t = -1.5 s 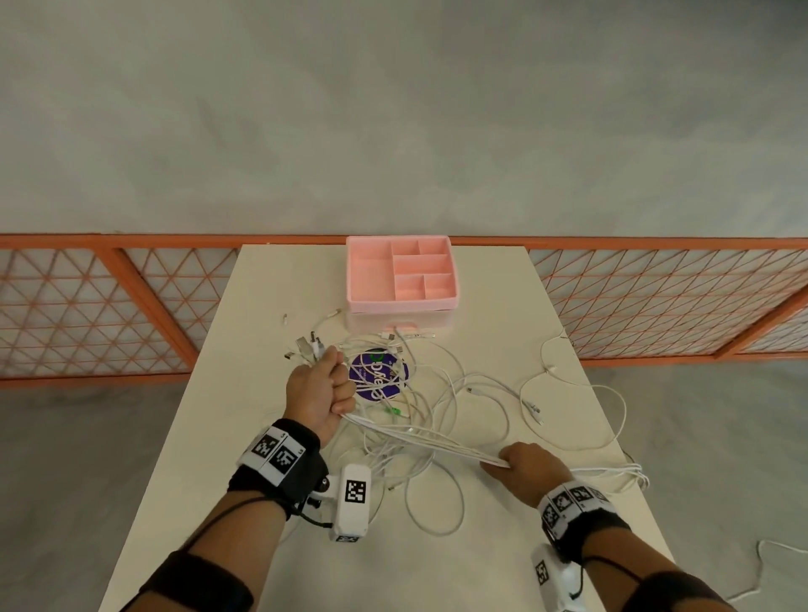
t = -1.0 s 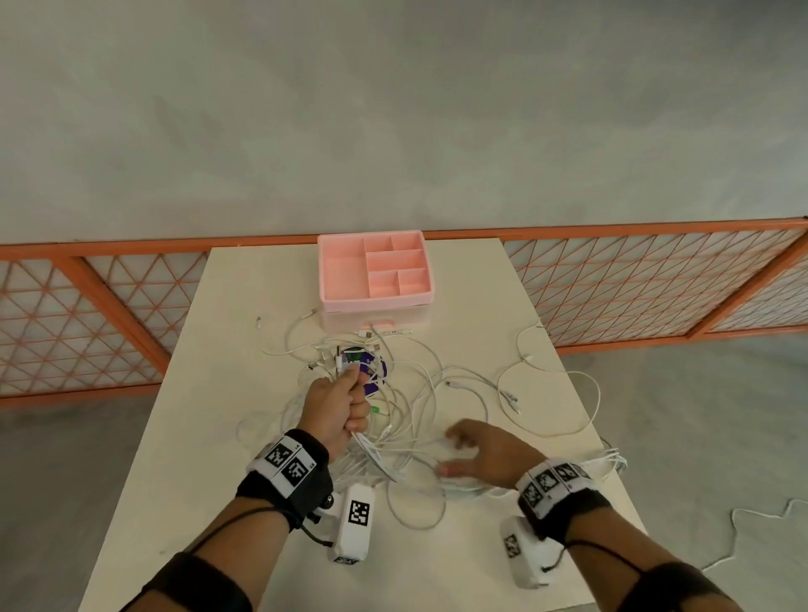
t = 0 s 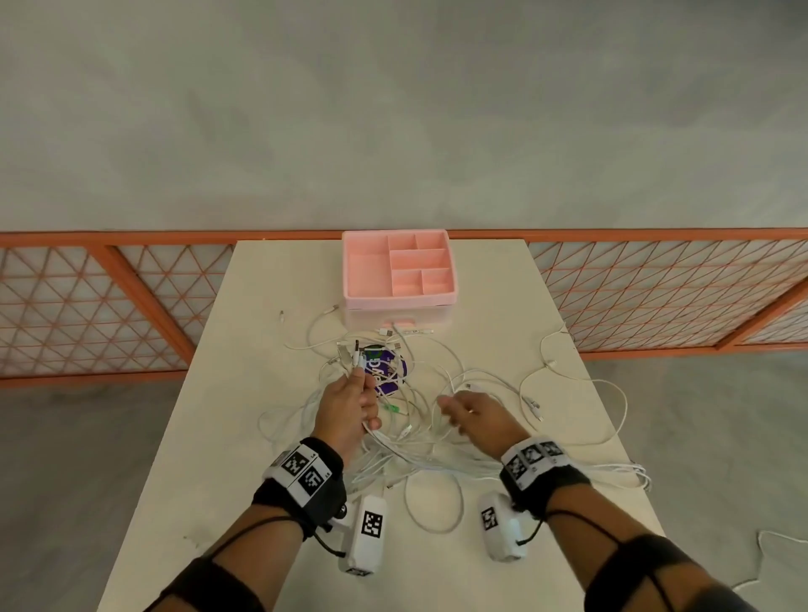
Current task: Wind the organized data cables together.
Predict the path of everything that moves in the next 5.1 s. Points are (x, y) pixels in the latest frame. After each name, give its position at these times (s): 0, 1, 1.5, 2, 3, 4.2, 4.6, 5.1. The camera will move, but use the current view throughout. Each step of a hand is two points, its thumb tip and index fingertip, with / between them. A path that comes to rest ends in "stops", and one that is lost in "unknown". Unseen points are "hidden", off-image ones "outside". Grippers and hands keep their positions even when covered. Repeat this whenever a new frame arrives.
bundle of white data cables: (398, 452) (402, 462) (403, 454) (407, 454) (390, 502) (385, 466) (388, 451) (382, 458)
thin white cable: (574, 401) (453, 349) (575, 385) (600, 403) (607, 466) stops
white data cable: hidden hidden hidden hidden hidden hidden (416, 413) (433, 392)
left hand: (360, 369)/(372, 384) (379, 370)/(389, 389) (330, 361)/(341, 376) (333, 360)/(345, 375) (362, 393)/(370, 415) (360, 360)/(379, 386) (335, 362)/(347, 376) (375, 367)/(370, 376)
right hand: (438, 400)/(448, 422) (432, 360)/(430, 366) (566, 388)/(559, 387) (600, 419)/(636, 413) (497, 435)/(503, 431) (378, 405)/(370, 415) (415, 417)/(416, 424) (422, 372)/(421, 370)

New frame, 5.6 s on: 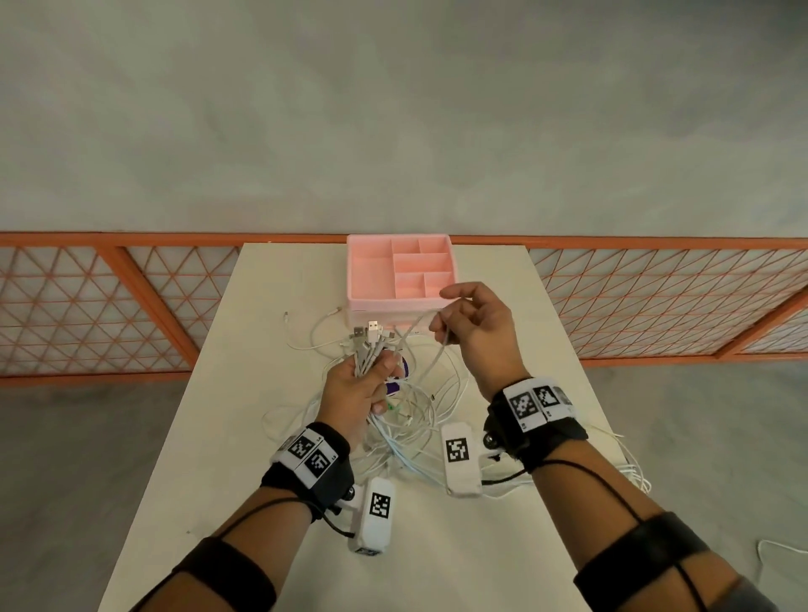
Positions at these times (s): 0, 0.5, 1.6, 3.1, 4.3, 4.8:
bundle of white data cables: (391, 447) (391, 455) (395, 464) (411, 425) (395, 407) (396, 470)
white data cable: (436, 322) (407, 335) (465, 281) (555, 405) hidden hidden
left hand: (390, 359)/(392, 360) (391, 363)/(394, 367) (384, 381)/(381, 385) (336, 305)/(351, 331) (260, 279)/(281, 302) (347, 321)/(352, 347)
right hand: (453, 319)/(445, 301) (412, 327)/(410, 341) (493, 266)/(483, 270) (580, 375)/(574, 392) (513, 452)/(536, 463) (529, 464)/(527, 463)

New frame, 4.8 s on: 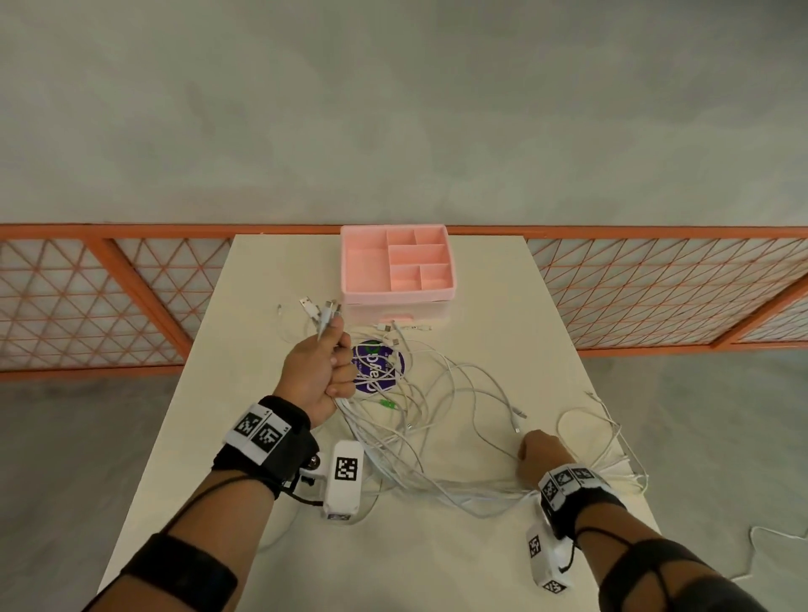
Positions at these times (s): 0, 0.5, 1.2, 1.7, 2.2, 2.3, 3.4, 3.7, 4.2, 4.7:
bundle of white data cables: (391, 469) (385, 462) (405, 450) (397, 482) (392, 454) (395, 443) (396, 451) (391, 459) (375, 437) (380, 417)
white data cable: hidden hidden (480, 377) (480, 377) (433, 382) (416, 370) (498, 315) (473, 377) (371, 404) (481, 436)
left hand: (339, 317)/(345, 343) (345, 332)/(352, 358) (299, 336)/(313, 360) (337, 355)/(341, 382) (373, 341)/(382, 349) (392, 333)/(403, 336) (349, 341)/(344, 355) (368, 347)/(369, 357) (331, 356)/(335, 359) (318, 344)/(326, 346)
right hand: (526, 458)/(524, 457) (441, 388)/(454, 373) (493, 503)/(521, 502) (484, 460)/(504, 423) (439, 376)/(437, 388) (414, 358)/(413, 372) (524, 301)/(510, 302) (482, 369)/(471, 348) (366, 397)/(367, 409) (504, 470)/(500, 480)

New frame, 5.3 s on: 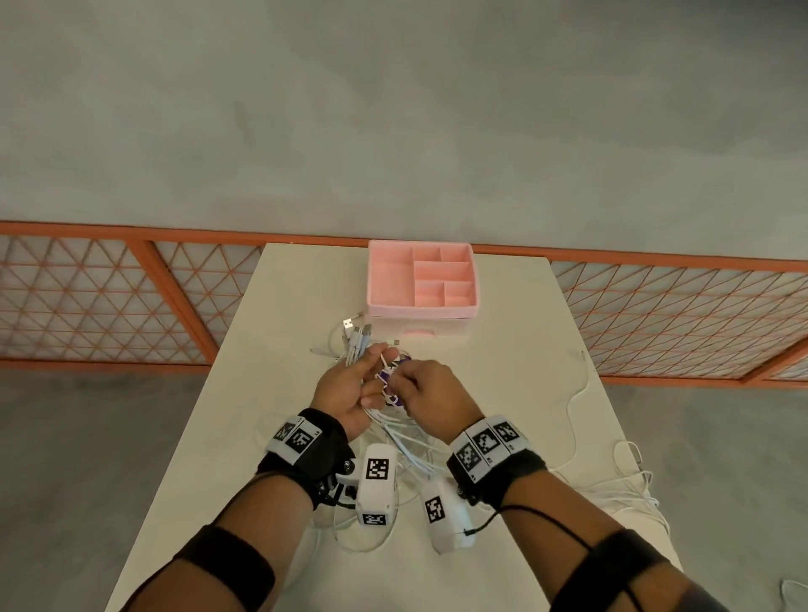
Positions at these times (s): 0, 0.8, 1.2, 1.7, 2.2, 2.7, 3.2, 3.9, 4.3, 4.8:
bundle of white data cables: (394, 435) (394, 452) (397, 448) (408, 435) (411, 434) (408, 443) (392, 398) (449, 435) (418, 482) (387, 457)
left hand: (378, 348)/(386, 351) (392, 362)/(400, 369) (389, 361)/(404, 375) (412, 376)/(423, 387) (427, 390)/(432, 403) (428, 391)/(431, 386) (336, 332)/(339, 341) (357, 358)/(360, 366) (372, 375)/(372, 384) (404, 399)/(403, 412)
right hand: (392, 380)/(395, 400) (412, 384)/(410, 395) (396, 388)/(398, 403) (400, 355)/(399, 318) (399, 355)/(389, 342) (404, 348)/(396, 332) (400, 418)/(410, 427) (633, 387)/(644, 408) (564, 505)/(572, 477) (383, 367)/(378, 367)

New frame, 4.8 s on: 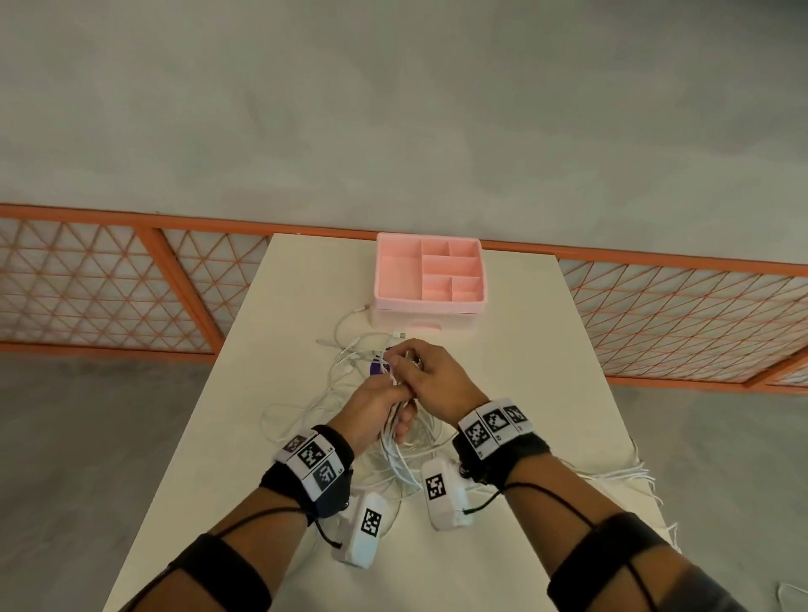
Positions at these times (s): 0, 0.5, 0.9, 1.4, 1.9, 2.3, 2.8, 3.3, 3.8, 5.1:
bundle of white data cables: (394, 448) (382, 448) (400, 499) (396, 475) (411, 478) (410, 448) (405, 456) (404, 458) (413, 458) (419, 483)
white data cable: hidden hidden (435, 438) (399, 412) (474, 255) (466, 288) (484, 308) (433, 332) (466, 285) (521, 248)
left hand: (412, 391)/(410, 404) (360, 374)/(361, 388) (359, 401)/(354, 419) (392, 392)/(393, 395) (382, 377)/(386, 380) (380, 347)/(384, 350) (398, 356)/(399, 362) (390, 362)/(397, 366) (382, 353)/(386, 358) (403, 386)/(399, 398)
right hand: (392, 359)/(386, 359) (369, 465)/(385, 464) (436, 450)/(449, 478) (393, 419)/(398, 434) (503, 243)/(494, 246) (482, 306)/(474, 306) (413, 355)/(417, 334) (433, 322)/(434, 332) (493, 276)/(492, 288) (601, 187)/(593, 179)

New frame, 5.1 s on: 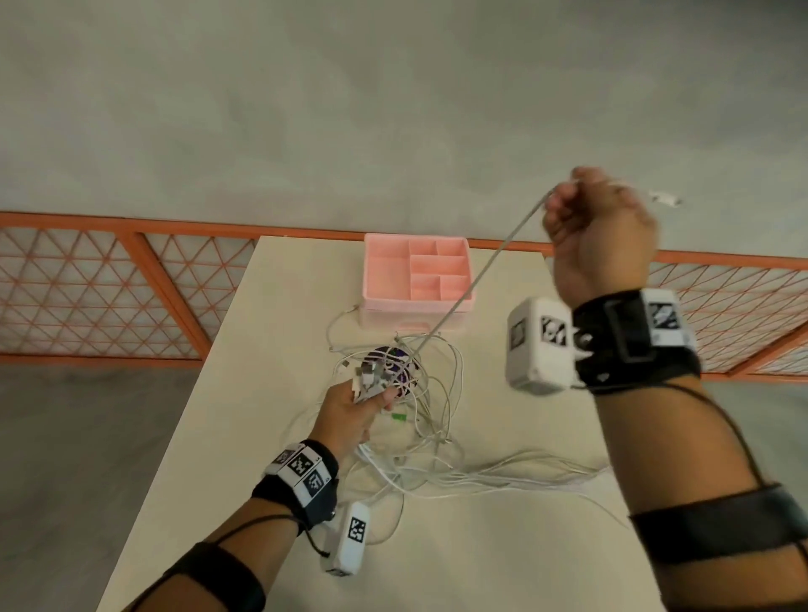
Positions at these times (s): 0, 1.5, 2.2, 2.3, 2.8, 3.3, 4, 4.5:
bundle of white data cables: (410, 482) (406, 438) (408, 466) (406, 462) (403, 465) (394, 451) (393, 444) (407, 425)
white data cable: (505, 246) (487, 243) (459, 257) (469, 256) (432, 358) (432, 359) (406, 399) (461, 406)
left hand: (393, 386)/(388, 398) (397, 341)/(398, 351) (389, 371)/(390, 379) (392, 365)/(392, 371) (404, 376)/(405, 383) (375, 353)/(374, 376) (384, 365)/(384, 386) (327, 338)/(326, 358)
right hand: (580, 184)/(572, 177) (531, 306)/(517, 246) (494, 217)/(484, 227) (513, 221)/(502, 229) (416, 375)/(423, 385) (422, 349)/(409, 361) (386, 391)/(384, 404) (468, 409)/(460, 410)

